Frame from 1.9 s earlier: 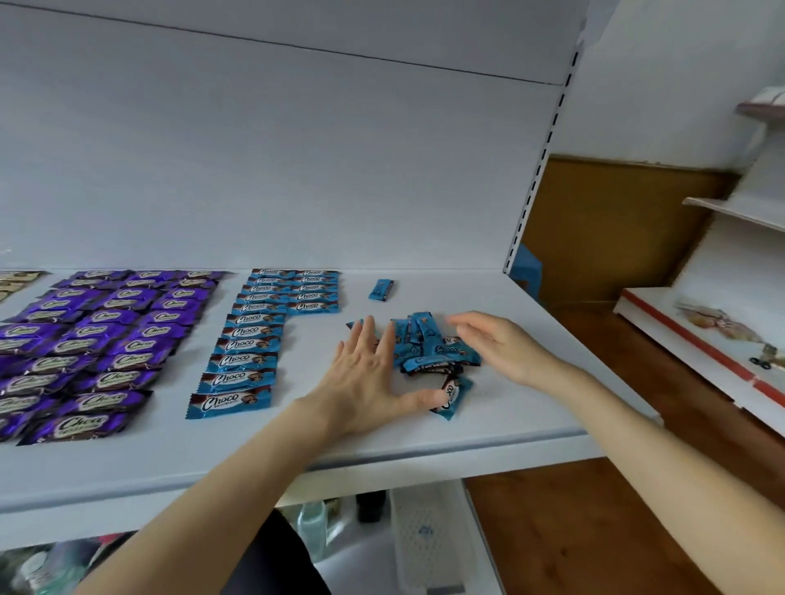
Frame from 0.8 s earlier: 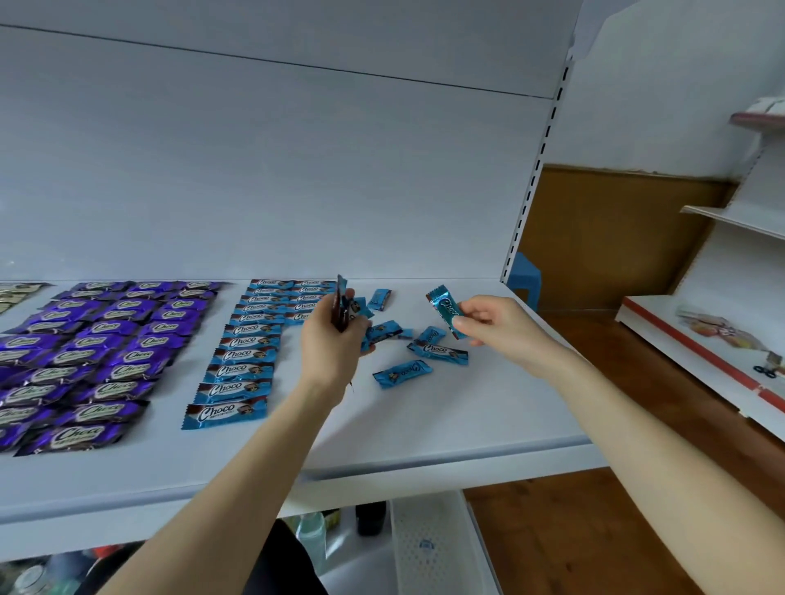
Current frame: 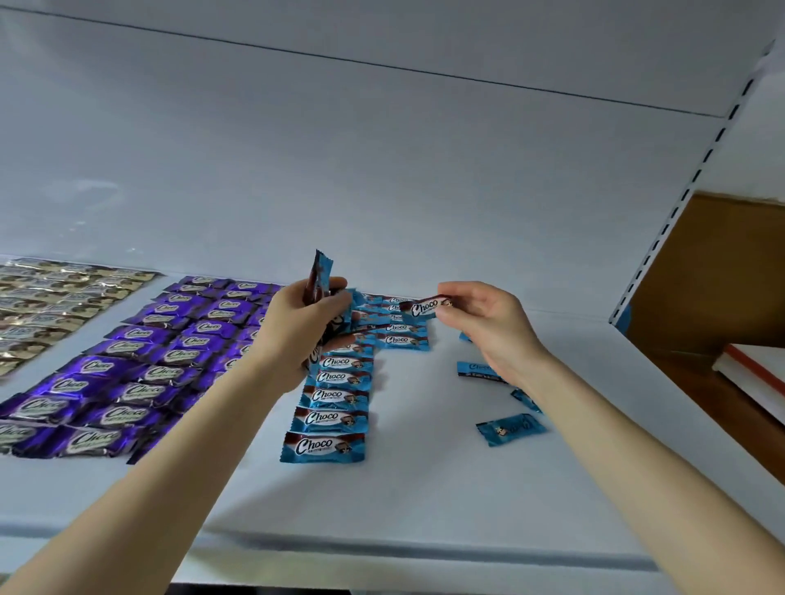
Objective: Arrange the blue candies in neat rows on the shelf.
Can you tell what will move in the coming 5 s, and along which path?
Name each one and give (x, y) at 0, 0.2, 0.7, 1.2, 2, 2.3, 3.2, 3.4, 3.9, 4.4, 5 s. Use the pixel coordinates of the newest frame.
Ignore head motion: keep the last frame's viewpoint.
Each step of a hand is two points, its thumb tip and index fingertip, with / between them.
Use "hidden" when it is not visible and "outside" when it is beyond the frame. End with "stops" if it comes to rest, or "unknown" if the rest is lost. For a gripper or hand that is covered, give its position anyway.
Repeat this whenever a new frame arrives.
bunch of blue Choco candies: (328, 301) (318, 300) (310, 313) (308, 316) (312, 318) (330, 318) (322, 321) (314, 320) (300, 325) (278, 341) (275, 348)
blue Choco candy: (428, 307) (419, 317) (402, 362) (393, 355) stops
blue Choco candy: hidden hidden hidden hidden hidden hidden (410, 351) (411, 374) (411, 388) (395, 374) (392, 370)
left hand: (351, 290)/(351, 280) (340, 285)/(340, 275) (331, 298)/(330, 281) (328, 301)/(328, 285) (334, 305)/(332, 288) (355, 315)/(355, 292) (346, 321)/(345, 310) (343, 316)/(343, 308) (327, 308)/(327, 297) (305, 328)/(298, 325) (301, 335)/(296, 328)
right hand: (438, 311)/(435, 289) (424, 322)/(427, 298) (413, 357)/(413, 344) (409, 356)/(401, 353) (404, 355)/(395, 345) (412, 330)/(401, 327) (430, 337)/(434, 332) (428, 354)/(424, 340) (420, 376)/(428, 377) (409, 375)/(399, 370) (410, 374)/(396, 366)

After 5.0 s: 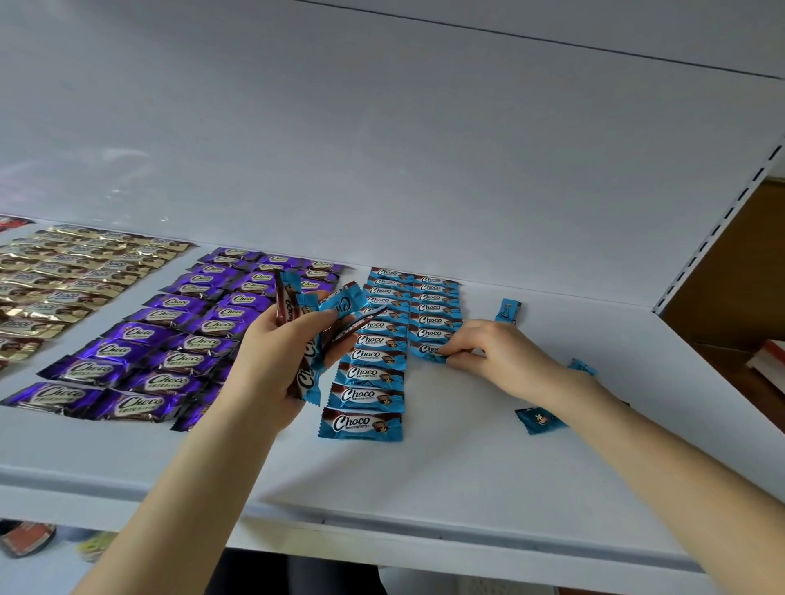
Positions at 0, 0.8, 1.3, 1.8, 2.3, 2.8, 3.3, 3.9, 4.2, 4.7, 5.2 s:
bunch of blue Choco candies: (315, 323) (325, 326) (372, 338) (370, 340) (364, 340) (338, 347) (334, 345) (333, 340) (337, 348) (343, 354) (351, 365)
blue Choco candy: hidden (357, 303) (433, 320) (440, 318) (437, 332) (482, 365) (448, 387) (427, 366) (429, 365) (436, 368) (436, 368)
blue Choco candy: hidden hidden hidden hidden hidden hidden hidden hidden hidden (382, 300) (428, 331)
left hand: (342, 311)/(336, 304) (353, 311)/(350, 306) (412, 322)/(413, 316) (415, 311)/(421, 313) (411, 336)/(408, 309) (362, 293)/(375, 308) (362, 321)/(365, 313) (365, 314)/(368, 300) (375, 319)/(385, 316) (380, 318)/(392, 321) (399, 338)/(405, 338)
right hand: (446, 356)/(432, 347) (447, 346)/(434, 333) (439, 319)/(441, 304) (457, 314)/(455, 304) (455, 334)/(455, 313) (479, 330)/(456, 326) (451, 392)/(448, 386) (443, 366)/(432, 357) (444, 364)/(436, 357) (453, 343)/(443, 338) (452, 323)/(453, 310)

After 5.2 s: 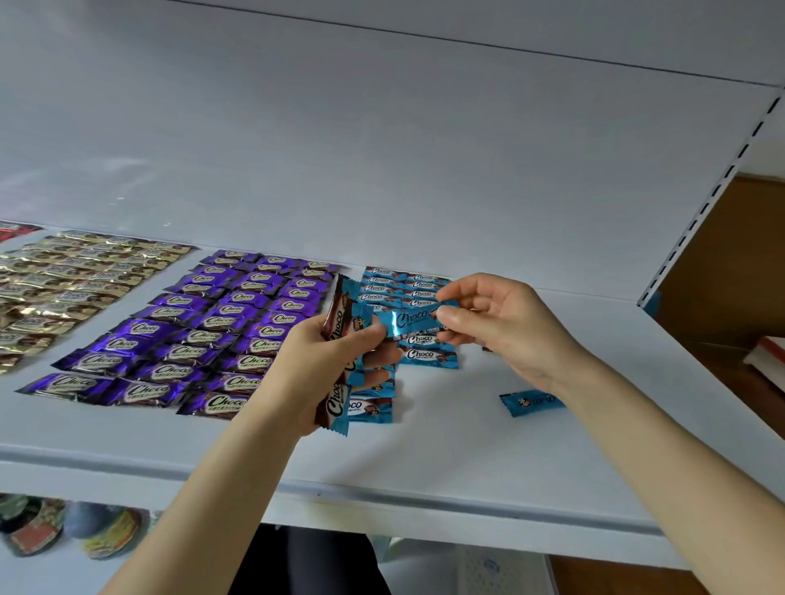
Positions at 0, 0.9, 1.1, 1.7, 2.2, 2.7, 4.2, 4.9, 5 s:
bunch of blue Choco candies: (342, 351) (329, 361) (330, 366) (325, 356) (327, 358) (328, 356) (323, 373) stops
blue Choco candy: (413, 319) (437, 364) (432, 386) (421, 374) stops
blue Choco candy: hidden hidden hidden (342, 328) (343, 330) (347, 332) (435, 407) (422, 389) (422, 388)
left hand: (386, 325)/(392, 325) (368, 309)/(368, 329) (356, 304)/(378, 318) (351, 311)/(357, 317) (349, 320)/(357, 317) (354, 322)/(355, 320) (339, 317)/(377, 330) (339, 327)/(345, 342) (342, 325)/(346, 341)
right hand: (436, 311)/(436, 299) (455, 380)/(446, 372) (453, 394)/(447, 393) (442, 379)/(432, 371) (443, 375)/(437, 373) (443, 372)/(438, 369) (449, 406)/(448, 399) (438, 393)/(436, 382) (437, 392)/(435, 382)

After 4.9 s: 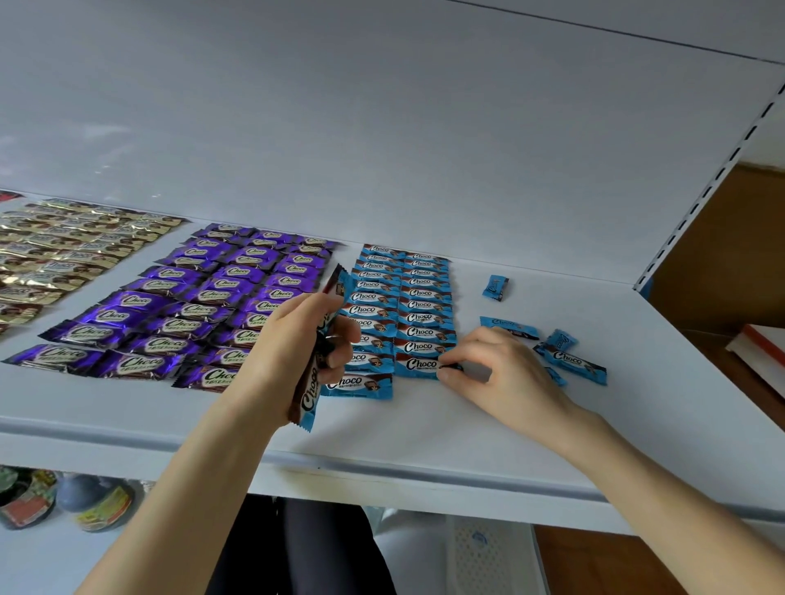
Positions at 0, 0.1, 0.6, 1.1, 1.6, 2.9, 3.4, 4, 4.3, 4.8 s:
bunch of blue Choco candies: (319, 350) (319, 351) (322, 349) (334, 389) (325, 410) (311, 400) (315, 397) (471, 364) (546, 366) (560, 341)
blue Choco candy: hidden hidden (334, 295) (394, 304) (413, 334) (424, 385) (423, 385) (426, 382) stops
left hand: (339, 302)/(346, 317) (342, 300)/(347, 316) (352, 305)/(353, 309) (400, 314)/(399, 315) (388, 322)/(395, 341) (340, 311)/(349, 320) (344, 309)/(354, 318) (453, 261)/(470, 275) (549, 330)/(560, 323) (563, 373)/(523, 317)
right hand: (438, 370)/(436, 360) (437, 370)/(435, 359) (445, 359)/(442, 353) (418, 310)/(423, 289) (432, 342)/(421, 325) (440, 394)/(432, 381) (442, 395)/(430, 378) (488, 379)/(485, 393) (569, 381)/(559, 392) (557, 349)/(552, 323)

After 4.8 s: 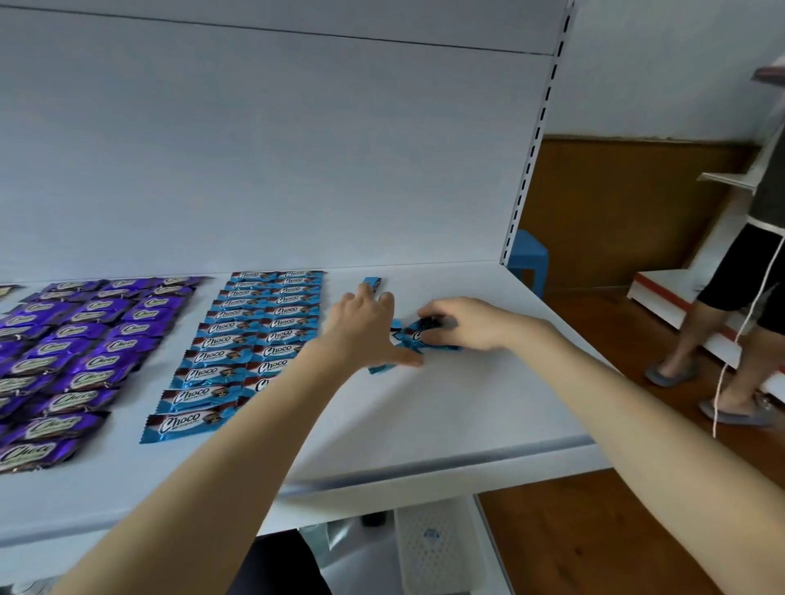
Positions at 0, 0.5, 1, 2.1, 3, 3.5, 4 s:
bunch of blue Choco candies: (423, 326) (439, 313) (443, 298) (222, 262) (213, 275) (214, 275) (225, 280)
blue Choco candy: hidden hidden hidden (351, 276) (336, 269) (333, 268) hidden
blue Choco candy: hidden hidden hidden (257, 263) (244, 263) (257, 262) (289, 254)
left hand: (422, 356)/(384, 312) (381, 289)/(370, 288) (391, 292)/(380, 286) (240, 238)/(234, 244) (221, 251)/(215, 258) (230, 255)/(225, 257) (248, 254)/(246, 259)
right hand: (418, 335)/(417, 311) (442, 306)/(455, 324) (450, 292)/(455, 309) (359, 273)/(355, 270) (346, 280)/(343, 280) (347, 267)/(343, 261) (311, 261)/(299, 256)

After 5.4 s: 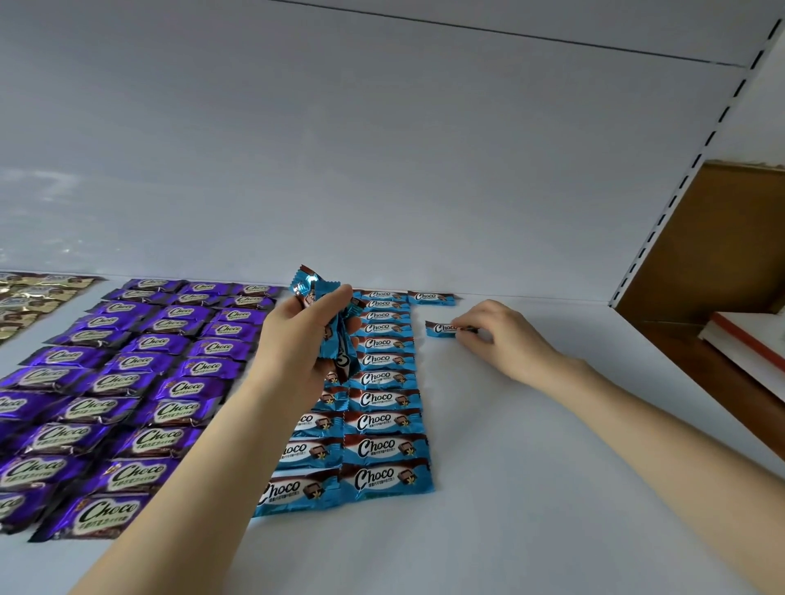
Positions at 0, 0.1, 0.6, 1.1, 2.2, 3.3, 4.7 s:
bunch of blue Choco candies: (329, 317) (327, 316) (325, 317) (327, 318) (363, 344) (345, 329) (332, 323)
blue Choco candy: (446, 330) (445, 329) (430, 309) (427, 307) hidden (432, 307) (432, 307)
blue Choco candy: hidden hidden hidden hidden (418, 297) (459, 348) (427, 318)
left hand: (353, 286)/(348, 291) (353, 287)/(348, 290) (348, 291)/(344, 294) (349, 295)/(346, 295) (394, 303)/(405, 310) (361, 310)/(362, 305) (340, 303)/(334, 297)
right hand: (462, 330)/(452, 326) (464, 333)/(451, 329) (445, 317)/(443, 322) (437, 318)/(431, 308) (426, 285)/(424, 269) (469, 348)/(462, 341) (439, 332)/(429, 314)

